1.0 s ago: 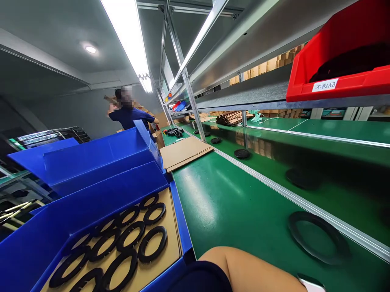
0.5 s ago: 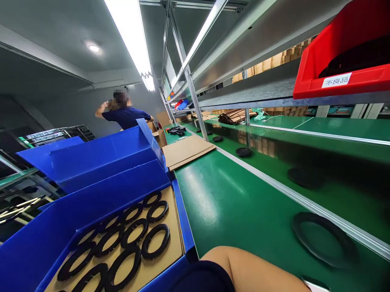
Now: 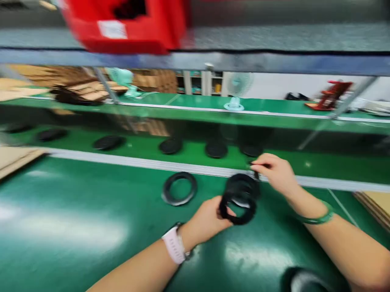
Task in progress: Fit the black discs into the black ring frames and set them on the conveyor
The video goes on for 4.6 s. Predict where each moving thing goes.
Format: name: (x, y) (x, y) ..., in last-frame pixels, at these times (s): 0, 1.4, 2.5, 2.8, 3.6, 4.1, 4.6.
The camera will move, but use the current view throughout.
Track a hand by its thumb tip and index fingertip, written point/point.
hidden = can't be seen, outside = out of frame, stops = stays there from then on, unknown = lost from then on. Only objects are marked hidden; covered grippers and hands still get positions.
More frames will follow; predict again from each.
black ring frame: (238, 206) (222, 192) (225, 194) (224, 195) (292, 152) stops
black disc: hidden (224, 194) (225, 195) (225, 195) (292, 151) stops
black ring frame: hidden (234, 161) (234, 161) (234, 161) (234, 161) (235, 181) (220, 246)
left hand: (238, 223)/(231, 212) (235, 209)/(223, 191) (234, 204)/(223, 188) (226, 193)/(221, 188) (232, 201)/(227, 192) unknown

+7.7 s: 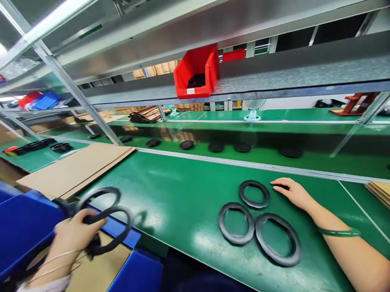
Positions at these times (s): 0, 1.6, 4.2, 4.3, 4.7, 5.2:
bunch of black ring frames: (105, 219) (210, 179) hidden hidden hidden hidden
bunch of black ring frames: hidden hidden outside outside (53, 281) (117, 226)
left hand: (105, 216)/(100, 218) outside outside outside unknown

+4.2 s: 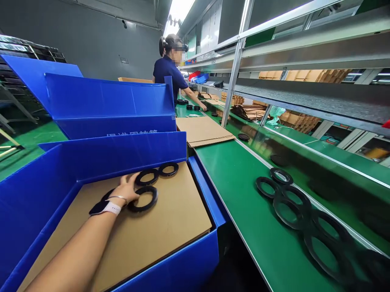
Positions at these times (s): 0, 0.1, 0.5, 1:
bunch of black ring frames: (134, 193) (147, 190) (178, 194) (228, 200)
left hand: (138, 194)/(138, 174) (152, 191)/(153, 171) unknown

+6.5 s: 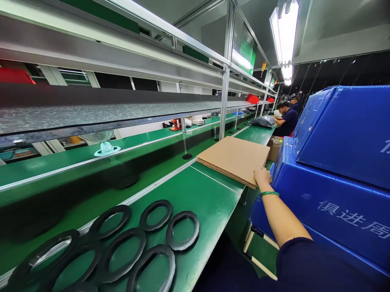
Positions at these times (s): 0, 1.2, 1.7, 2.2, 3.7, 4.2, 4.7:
brown cardboard sheet: (235, 157) (233, 154) (235, 157) (208, 163) stops
black ring frame: (122, 254) (122, 254) (122, 254) (122, 254) (126, 245) (129, 243) (124, 250)
black disc: (187, 156) (187, 156) (187, 156) (187, 156) hidden (151, 171) (118, 233)
right hand: (255, 170)/(260, 171) (211, 159)/(214, 155) (212, 159)/(215, 155) (193, 159)/(193, 155) unknown

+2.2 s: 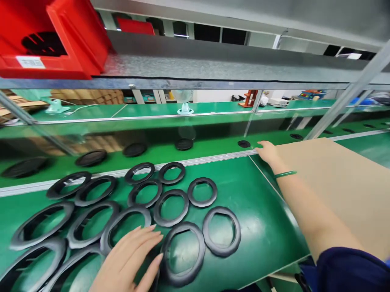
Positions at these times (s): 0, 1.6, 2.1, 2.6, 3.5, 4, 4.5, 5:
black ring frame: (171, 208) (173, 202) stops
black disc: (244, 144) hidden (211, 144) (172, 192) (174, 197) stops
left hand: (156, 260)/(162, 238) (168, 204)/(170, 207) (172, 209)/(168, 202) (177, 209)/(173, 202) (179, 210)/(171, 198) stops

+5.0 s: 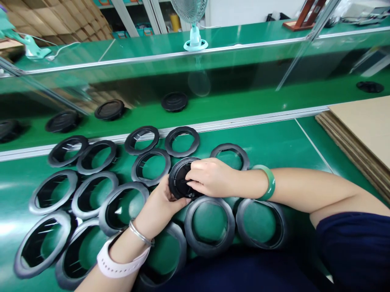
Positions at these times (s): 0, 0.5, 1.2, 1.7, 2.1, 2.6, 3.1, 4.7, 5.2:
black ring frame: (209, 225) (209, 225) (209, 225) (209, 225) (209, 225) (213, 218) (173, 167) hidden hidden
black ring frame: (186, 178) (182, 179) (173, 189) (169, 193) (174, 189) (241, 92) (236, 91) stops
black disc: (187, 179) (182, 180) (174, 190) (169, 194) (174, 190) (241, 90) (236, 90) stops
left hand: (193, 196)/(181, 174) (191, 196)/(177, 177) (182, 189)/(174, 170) (179, 186)/(175, 176) (181, 185)/(176, 176) (216, 258)/(220, 247) (150, 171)/(163, 170) unknown
right hand: (187, 183)/(190, 180) (186, 180)/(179, 171) (189, 167)/(193, 162) (187, 189)/(184, 168) (187, 188)/(186, 169) (234, 110)/(235, 97) (230, 112)/(229, 105) (200, 149)/(192, 141) (202, 147)/(195, 142)

